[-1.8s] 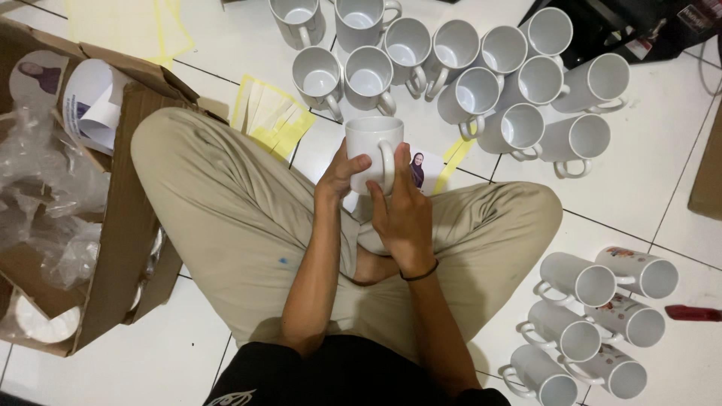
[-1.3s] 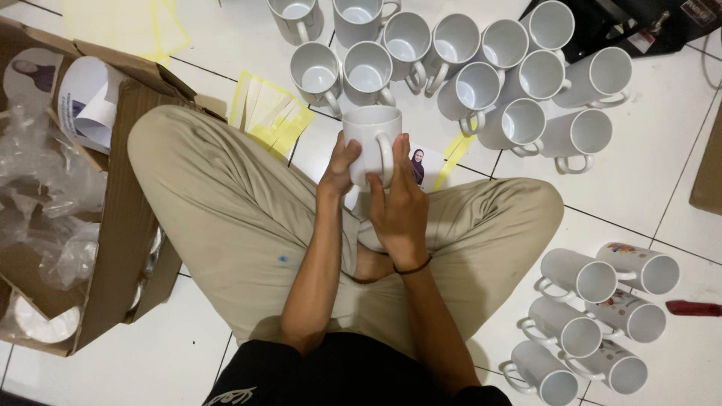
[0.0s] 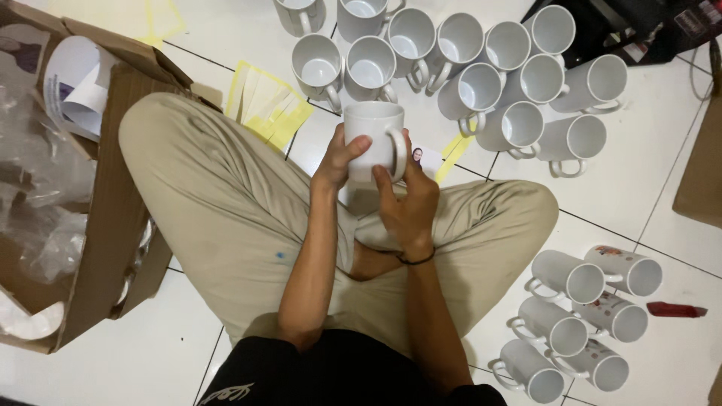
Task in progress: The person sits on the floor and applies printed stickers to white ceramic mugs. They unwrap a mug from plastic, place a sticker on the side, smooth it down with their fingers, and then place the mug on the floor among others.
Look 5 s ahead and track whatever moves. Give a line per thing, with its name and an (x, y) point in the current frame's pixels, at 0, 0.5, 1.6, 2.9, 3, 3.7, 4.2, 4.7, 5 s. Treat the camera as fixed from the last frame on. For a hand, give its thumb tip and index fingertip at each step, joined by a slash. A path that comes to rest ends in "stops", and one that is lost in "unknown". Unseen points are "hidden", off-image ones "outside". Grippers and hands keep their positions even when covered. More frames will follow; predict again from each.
white mug wrapped in paper: (373, 140) (374, 143) (377, 140) (376, 145) (377, 144) (374, 142) (371, 142) (377, 132) (392, 136)
left hand: (380, 140)/(374, 124) (384, 144)/(376, 127) (387, 153)/(377, 125) (391, 172)/(383, 120) (395, 173)/(386, 119) (388, 171)/(382, 124) (381, 166)/(382, 128) (403, 155)/(389, 119) (403, 142)/(397, 132)
right hand: (377, 173)/(392, 152) (380, 176)/(408, 139) (386, 179)/(414, 139) (391, 182)/(407, 144) (393, 182)/(409, 142) (387, 181)/(404, 144) (383, 181)/(398, 146) (368, 176)/(407, 136) (389, 172)/(420, 134)

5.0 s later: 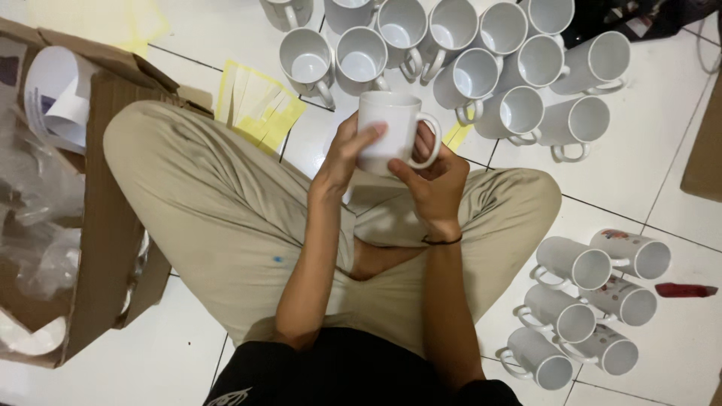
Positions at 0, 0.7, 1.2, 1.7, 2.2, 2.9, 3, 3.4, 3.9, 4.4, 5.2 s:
white mug wrapped in paper: (388, 132) (377, 129) (383, 140) (283, 103) (123, 97) (166, 95) (169, 94) (176, 94) (182, 91) (194, 90) (190, 91)
left hand: (399, 138)/(393, 127) (406, 162)/(386, 136) (401, 162)/(388, 140) (327, 119)/(292, 103) (194, 115)/(95, 78) (227, 124)/(146, 85) (229, 126)/(149, 87) (235, 128)/(154, 93) (247, 124)/(157, 96) (255, 120)/(156, 97) (247, 125)/(160, 82)
right hand: (387, 169)/(417, 128) (383, 174)/(404, 132) (389, 174)/(404, 132) (354, 152)/(350, 141) (269, 127)/(274, 102) (250, 123)/(262, 118) (251, 116)/(266, 116) (256, 112)/(277, 124) (258, 117)/(278, 127) (273, 95)/(278, 84) (304, 104)/(309, 105)

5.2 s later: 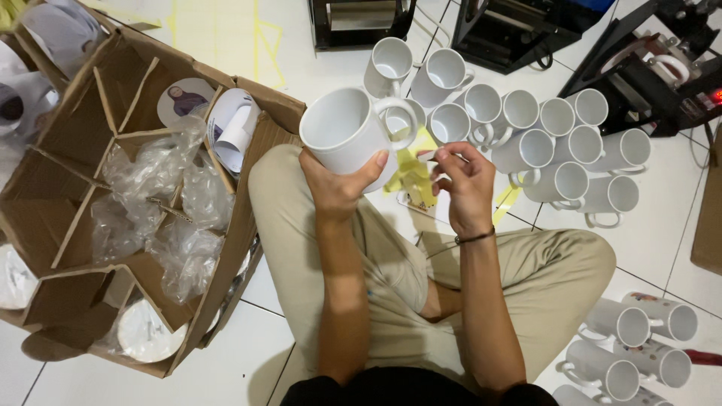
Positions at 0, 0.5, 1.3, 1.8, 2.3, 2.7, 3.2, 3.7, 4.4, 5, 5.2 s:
white mug wrapped in paper: (347, 138) (365, 256) (377, 267) (384, 273) (403, 268) (410, 240) (376, 185) (362, 183) (366, 180) stops
yellow label sheet cut in strips: (411, 171) (411, 171) (411, 171) (411, 171) (411, 171) (411, 171) (384, 158) (376, 153) (375, 147) stops
small white adhesive strip: (428, 156) (438, 238) (441, 270) (454, 271) (457, 278) hidden hidden hidden hidden hidden hidden
left hand: (387, 169)/(323, 128) (380, 260)/(391, 226) (388, 252)/(406, 226) (383, 239)/(409, 228) (397, 241)/(426, 227) (412, 236)/(429, 199) (419, 236)/(380, 148) (403, 228)/(364, 145) (410, 225)/(369, 142) (416, 228)/(376, 144) (416, 225)/(377, 145)
right hand: (440, 158)/(440, 159) (453, 254)/(463, 260) (455, 296)/(463, 245) (431, 220)/(441, 205) (452, 271)/(449, 207) (533, 159)/(493, 156) (417, 211)/(418, 194) (397, 212)/(400, 202) (392, 213)/(399, 198) (398, 210)/(404, 199) (399, 210)/(405, 199)

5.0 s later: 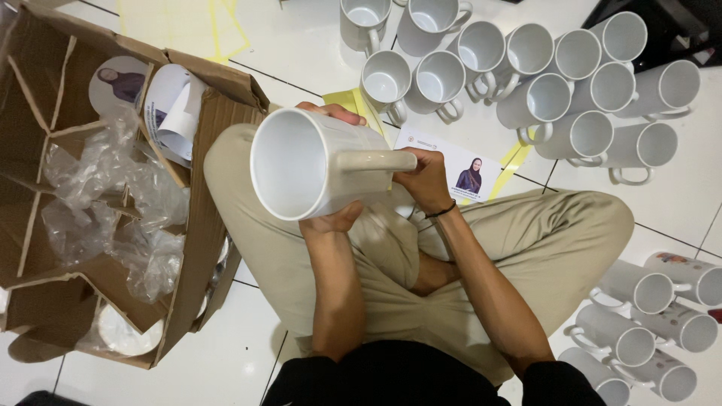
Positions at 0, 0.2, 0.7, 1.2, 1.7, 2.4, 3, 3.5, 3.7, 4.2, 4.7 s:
white mug wrapped in paper: (318, 164) (317, 164) (318, 165) (322, 165) (324, 160) (328, 150) (357, 127) (354, 128) (358, 127) (352, 130) (350, 133)
yellow label sheet cut in strips: (350, 109) (349, 109) (351, 109) (355, 112) (393, 142) (410, 172) (389, 213) stops
small white adhesive strip: hidden hidden hidden hidden hidden (426, 157) (431, 148) (394, 144) (394, 143) hidden hidden
left hand: (372, 216)/(318, 119) (374, 211)/(321, 119) (374, 210)/(315, 118) (379, 200)/(316, 121) (382, 186)/(315, 119) (387, 171)/(315, 118) (410, 154)/(347, 111) (409, 165)/(360, 114) (407, 169)/(359, 116) (408, 173)/(348, 107) (403, 178)/(350, 108)
right hand: (383, 179)/(389, 166) (385, 179)/(391, 165) (388, 172)/(394, 162) (393, 167)/(399, 160) (426, 162)/(425, 154) (432, 172)/(437, 161) (436, 170)/(440, 136) (407, 162)/(392, 126) (404, 162)/(396, 123) (380, 168)/(434, 101) (395, 155)/(430, 107)

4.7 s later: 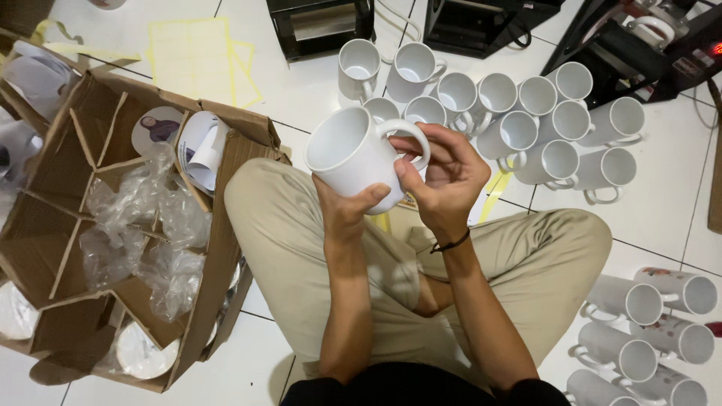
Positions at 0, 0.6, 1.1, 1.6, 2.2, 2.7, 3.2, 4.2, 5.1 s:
white mug wrapped in paper: (355, 158) (370, 162) (469, 199) (475, 156) stops
plain white mug: (146, 351) (146, 351) (146, 351) (146, 351) (146, 351) (146, 351) (146, 351) (131, 358) (186, 355)
clear plastic mug bag: hidden hidden hidden hidden hidden hidden hidden (116, 366) (170, 370)
yellow label sheet cut in strips: (386, 218) (386, 218) (386, 218) (386, 218) (386, 218) (414, 184) (363, 186) hidden hidden
left hand: (401, 192)/(354, 139) (415, 209)/(362, 148) (471, 243)/(475, 181) (449, 232)/(448, 188) (432, 232)/(449, 187) (379, 176)/(368, 154) (339, 151)/(336, 140) (58, 388)/(63, 367) outside/(174, 326)
right hand: (393, 171)/(419, 133) (418, 160)/(435, 140) (490, 208)/(485, 228) (491, 169)/(487, 191) (489, 183)/(503, 183) (419, 222)/(425, 184) (368, 192)/(366, 180) (149, 325)/(138, 328) (175, 325)/(183, 301)

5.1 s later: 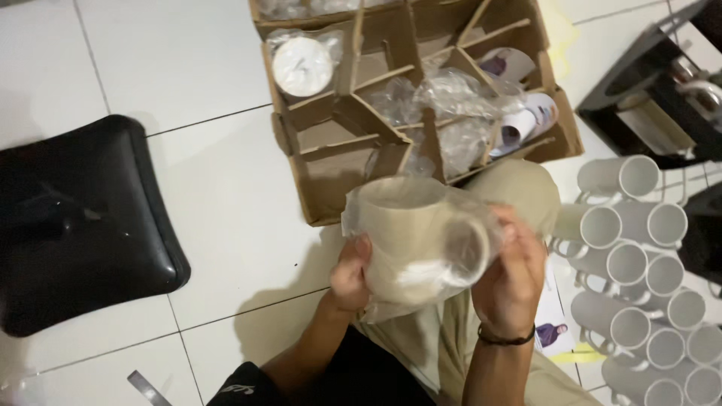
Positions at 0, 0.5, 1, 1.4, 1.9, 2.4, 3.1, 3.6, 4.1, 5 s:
plain white mug: (408, 240) (441, 265) (513, 315) (517, 334) (557, 363) (568, 394) (569, 390) (566, 387) (576, 390) (591, 359)
clear plastic mug bag: (415, 246) (443, 273) (302, 168) (367, 172) hidden hidden hidden hidden hidden hidden
printed portrait sticker: (549, 316) (549, 316) (549, 316) (549, 316) (549, 316) (549, 316) (549, 316) (549, 306) (573, 315) (587, 329)
left hand: (365, 243)/(417, 212) (395, 237)/(386, 263) (278, 170)/(235, 191) (382, 188)/(361, 201) (562, 318)/(568, 309) (526, 315)/(549, 315) (525, 315)/(540, 314) (546, 306)/(577, 315) (588, 362)/(583, 314) (611, 341)/(609, 337)
right hand: (499, 242)/(484, 221) (512, 310)/(487, 332) (593, 338)/(570, 356) (589, 359)/(577, 384) (596, 396)/outside outside outside outside outside (648, 402)/outside

